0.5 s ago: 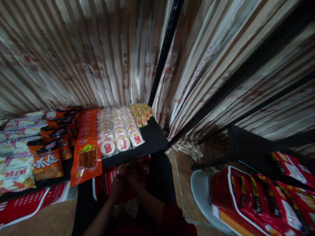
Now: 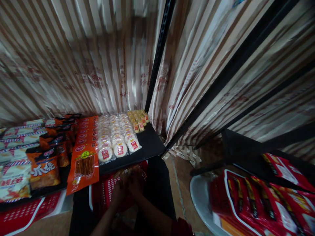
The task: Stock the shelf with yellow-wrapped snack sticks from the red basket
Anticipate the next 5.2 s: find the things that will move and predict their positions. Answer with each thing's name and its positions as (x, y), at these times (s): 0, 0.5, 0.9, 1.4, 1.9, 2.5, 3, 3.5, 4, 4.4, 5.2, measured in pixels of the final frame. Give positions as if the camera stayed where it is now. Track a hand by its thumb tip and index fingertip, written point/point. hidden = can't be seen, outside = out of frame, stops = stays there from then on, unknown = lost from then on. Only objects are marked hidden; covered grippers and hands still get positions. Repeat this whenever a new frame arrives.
yellow-wrapped snack stick: hidden hidden (134, 172) (140, 167) (144, 157) (149, 147) (150, 142) (151, 135) (151, 128) (150, 125) (147, 122)
left hand: (124, 182)/(125, 186) (130, 180)/(129, 182) (134, 179)/(132, 176) (140, 172)/(139, 174) (143, 163)/(142, 163) (145, 151)/(147, 152) (147, 147)/(149, 147) (149, 140)/(150, 138) (149, 133)/(149, 132) (148, 132)/(145, 129) (147, 132)/(145, 129)
right hand: (129, 180)/(125, 178) (134, 178)/(130, 175) (139, 176)/(136, 171) (145, 172)/(142, 167) (147, 163)/(146, 156) (149, 153)/(150, 146) (150, 148)/(151, 141) (152, 140)/(152, 134) (152, 134)/(152, 129) (149, 130)/(151, 125) (146, 126)/(148, 122)

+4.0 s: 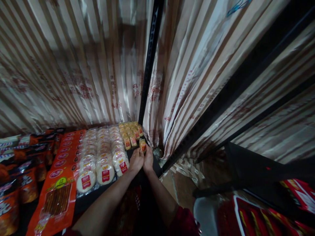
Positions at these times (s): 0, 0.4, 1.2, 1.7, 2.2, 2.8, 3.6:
yellow-wrapped snack stick: (143, 146) (142, 140) (139, 137) stops
left hand: (141, 151)/(141, 149) (140, 149)/(138, 144) (139, 149)/(137, 144) (139, 148)/(137, 143) (138, 148)/(137, 143) (140, 149)/(140, 144) (136, 175)/(138, 166)
right hand: (144, 151)/(145, 144) (142, 146)/(145, 140) (139, 141)/(141, 135) (140, 143)/(141, 136) (141, 144)/(140, 137) (141, 145)/(139, 137) (138, 167)/(135, 159)

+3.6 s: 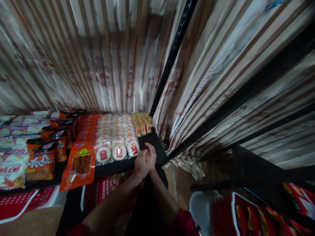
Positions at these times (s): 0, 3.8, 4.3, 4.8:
yellow-wrapped snack stick: hidden hidden (128, 179) (138, 180)
right hand: (147, 152)/(145, 145) (128, 183)/(123, 178) (135, 177)/(134, 172) (144, 176)/(142, 175)

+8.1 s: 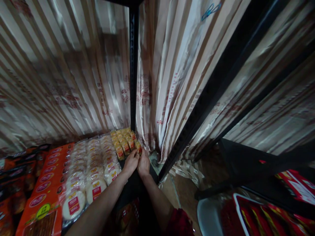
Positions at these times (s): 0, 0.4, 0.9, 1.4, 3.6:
yellow-wrapped snack stick: (138, 147) (137, 143) (136, 142) (136, 141) (134, 139)
right hand: (141, 155)/(140, 147) (139, 152)/(140, 145) (138, 150)/(139, 142) (138, 149)/(139, 142) (136, 150)/(134, 142)

